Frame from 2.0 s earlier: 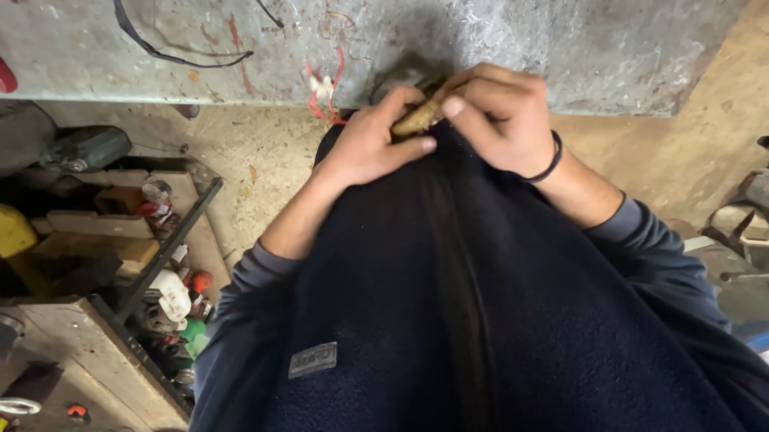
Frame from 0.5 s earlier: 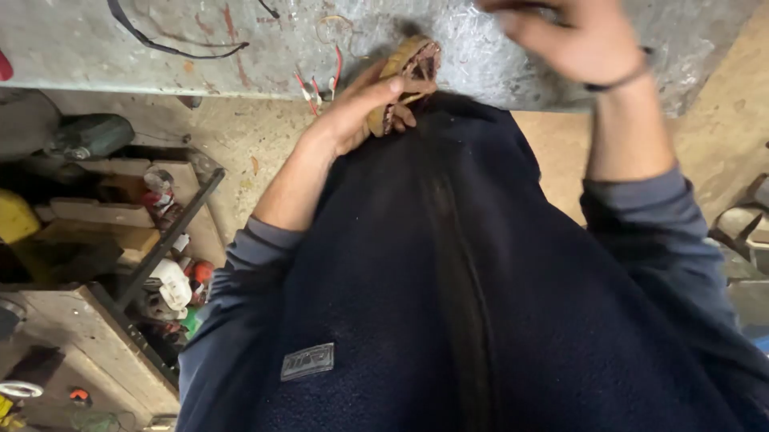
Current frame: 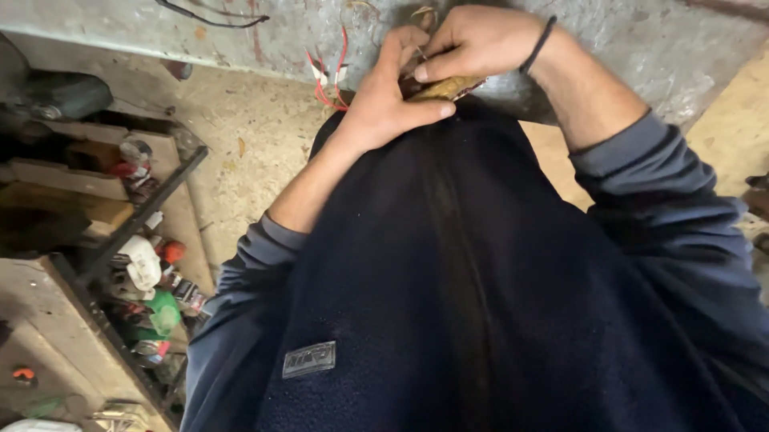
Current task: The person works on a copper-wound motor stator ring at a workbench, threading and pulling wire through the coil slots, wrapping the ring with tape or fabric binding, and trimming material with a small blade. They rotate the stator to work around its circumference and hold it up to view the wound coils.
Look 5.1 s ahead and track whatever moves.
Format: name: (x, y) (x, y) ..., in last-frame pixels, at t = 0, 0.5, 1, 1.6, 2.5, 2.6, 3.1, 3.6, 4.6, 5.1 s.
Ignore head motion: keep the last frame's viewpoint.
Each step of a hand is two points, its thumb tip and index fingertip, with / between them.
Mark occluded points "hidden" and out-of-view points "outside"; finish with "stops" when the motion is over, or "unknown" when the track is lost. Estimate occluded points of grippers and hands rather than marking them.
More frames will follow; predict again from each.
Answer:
copper-wound stator ring with lead wires: (442, 86) (432, 64) (434, 68) (427, 76) (410, 109) (411, 115) (426, 95) (444, 72) (438, 85) (446, 86)
long tan binding string: (423, 50) (445, 81) (521, 75) (430, 97) (436, 66) (437, 62) (443, 35) (442, 58) (442, 88) hidden
left hand: (447, 106)/(424, 33) (429, 80)/(427, 25) (428, 75)/(424, 44) (392, 47)/(410, 46) (416, 92)/(425, 85) (413, 85)/(414, 76) (462, 84)/(482, 62) (453, 92)/(452, 31) (426, 51)/(432, 47) (425, 51)/(440, 39)
right hand: (419, 72)/(436, 72) (496, 105)/(480, 136) (536, 133)/(512, 160) (428, 138)/(452, 142) (430, 107)/(426, 79) (427, 121)/(427, 91) (445, 94)/(455, 50) (469, 77)/(461, 68) (422, 142)/(432, 137) (488, 85)/(506, 54)

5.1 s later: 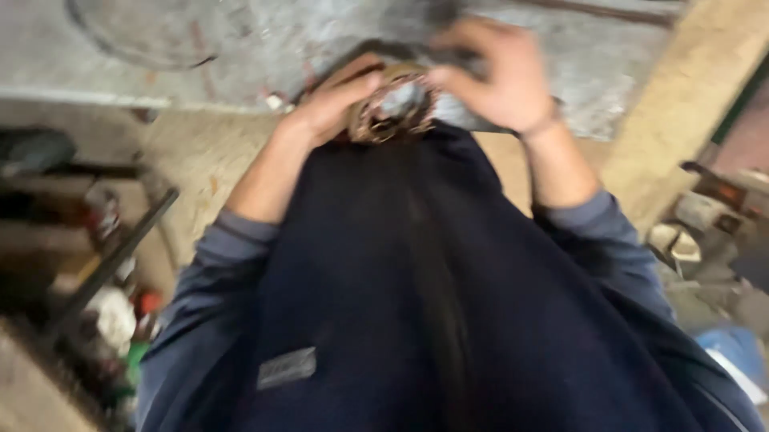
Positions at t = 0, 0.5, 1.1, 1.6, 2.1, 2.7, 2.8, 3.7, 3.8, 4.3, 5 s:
copper-wound stator ring with lead wires: (394, 103) (376, 132) (378, 106) (391, 80) (385, 87) (397, 60) (400, 66) (396, 114) (402, 121) (399, 119) (395, 80)
long tan binding string: hidden hidden hidden (367, 137) (435, 140) (402, 80) (393, 77) (374, 90) (371, 92) (362, 99) (380, 29)
left hand: (370, 74)/(383, 61) (392, 81)/(395, 70) (440, 205)/(451, 192) (330, 163)/(325, 151) (389, 117)/(395, 84) (366, 27)/(373, 41) (364, 32)/(374, 28) (396, 123)/(404, 124) (400, 143)/(397, 137) (371, 110)/(330, 86) (355, 23)/outside
right hand: (428, 98)/(440, 69) (373, 150)/(388, 107) (390, 85)/(394, 64) (404, 113)/(404, 109) (437, 109)/(413, 130) (415, 140)/(422, 159) (409, 146)/(419, 162) (432, 106)/(402, 57) (413, 106)/(394, 79) (426, 127)/(425, 102) (413, 82)/(420, 64)

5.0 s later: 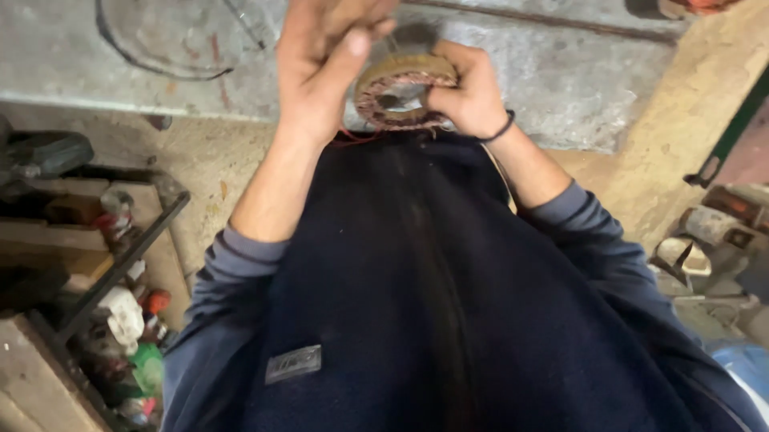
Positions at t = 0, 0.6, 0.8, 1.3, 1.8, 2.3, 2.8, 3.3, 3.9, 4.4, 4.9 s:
copper-wound stator ring with lead wires: (405, 92) (392, 103) (407, 87) (398, 104) (402, 89) (410, 81) (401, 89) (389, 101) (395, 119) (395, 112) (413, 103)
long tan binding string: (390, 46) (337, 52) (347, 58) (393, 87) (467, 164) (430, 125) (409, 103) (385, 97) (429, 143) (385, 72) hidden
left hand: (367, 41)/outside (274, 3)/(257, 12) (354, 74)/(352, 66) (296, 67)/(307, 77) (437, 380)/(465, 363) (395, 82)/(385, 29) (383, 61)/(385, 56) (355, 68)/(368, 71) (382, 114)/(385, 106) (367, 67)/(363, 54) (403, 101)/(407, 110)
right hand: (422, 94)/(430, 77) (410, 113)/(416, 97) (423, 98)/(426, 79) (407, 112)/(394, 74) (393, 84)/(392, 76) (409, 159)/(407, 155) (438, 129)/(440, 153) (400, 132)/(414, 152) (446, 140)/(424, 104) (407, 125)/(415, 94) (411, 108)/(400, 52)

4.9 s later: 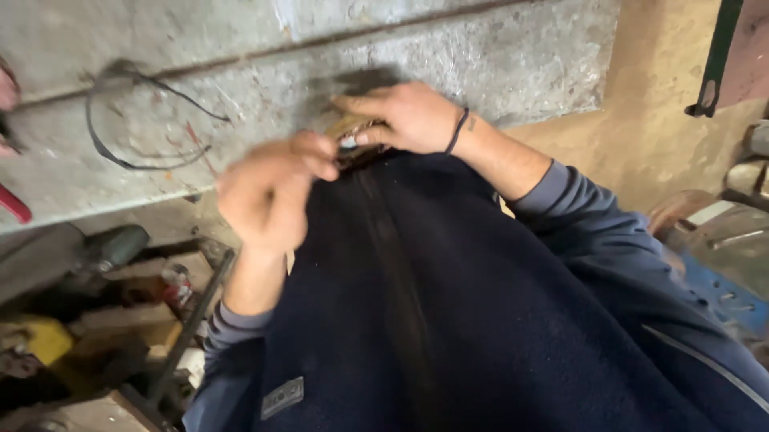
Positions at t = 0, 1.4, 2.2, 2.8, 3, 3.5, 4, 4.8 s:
copper-wound stator ring with lead wires: (357, 138) (335, 89) (352, 137) (367, 161) (339, 144) (254, 140) (265, 143) (329, 203)
long tan binding string: hidden (355, 164) (392, 94) (421, 39) stops
left hand: (303, 161)/(310, 166) (288, 64)/(300, 69) (361, 174)/(344, 153) (352, 185)/(345, 161) (300, 172)/(302, 152) (193, 175)/(202, 150) (210, 165)/(216, 150) (321, 236)/(323, 210)
right hand: (357, 142)/(329, 99) (377, 170)/(393, 178) (422, 90)/(416, 47) (388, 175)/(382, 134) (395, 148)/(390, 107) (444, 42)/(454, 29) (433, 60)/(441, 73) (387, 198)/(356, 140)

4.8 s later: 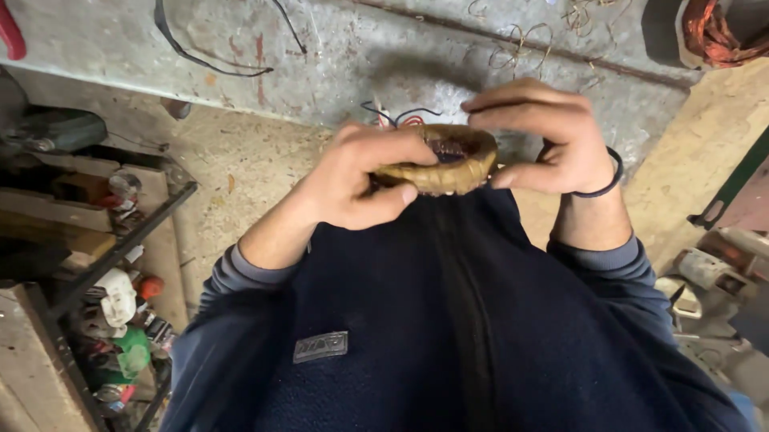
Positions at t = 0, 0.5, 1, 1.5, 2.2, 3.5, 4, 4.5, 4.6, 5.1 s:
copper-wound stator ring with lead wires: (435, 160) (438, 180) (461, 140) (433, 163) (411, 104) (410, 79) (426, 136) (452, 174) (450, 170) (447, 164)
left hand: (410, 188)/(424, 164) (414, 206)/(430, 183) (413, 212)/(417, 186) (404, 191)/(406, 149) (335, 125)/(372, 119) (353, 160)/(372, 132) (444, 222)/(416, 198) (437, 225)/(425, 213) (437, 225)/(427, 214) (462, 221)/(445, 204)
right hand: (492, 178)/(483, 112) (465, 214)/(462, 183) (465, 187)/(453, 187) (465, 191)/(439, 189) (452, 187)/(482, 159) (433, 166)/(456, 154) (453, 157)/(471, 133) (451, 168)/(464, 146) (445, 165)/(457, 143) (444, 161)/(459, 130)

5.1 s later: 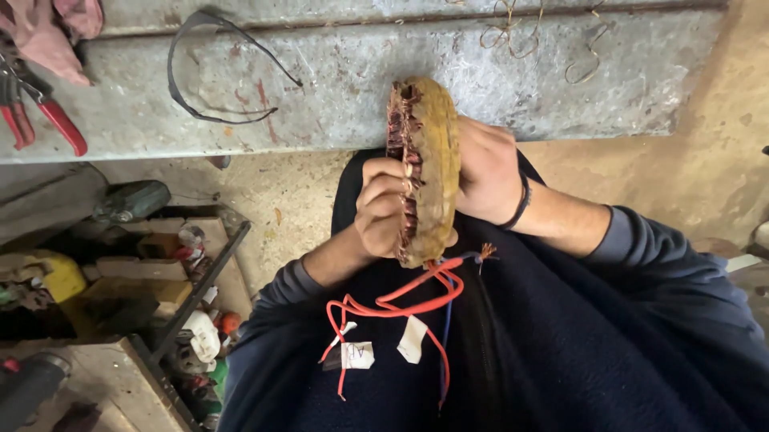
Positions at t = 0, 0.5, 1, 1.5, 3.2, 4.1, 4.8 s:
copper-wound stator ring with lead wires: (423, 172) (363, 98) (370, 94) (359, 99) (403, 167) (420, 190) (409, 186)
left hand: (451, 223)/(426, 212) (330, 188)/(341, 159) (323, 174)/(344, 150) (309, 150)/(331, 135) (399, 199)/(399, 172) (428, 237)/(427, 195) (417, 229)/(421, 221)
right hand: (419, 170)/(424, 138) (434, 149)/(452, 131) (439, 158)/(460, 138) (437, 131)/(441, 97) (511, 55)/(514, 46) (500, 31)/(498, 29) (503, 250)/(488, 228)

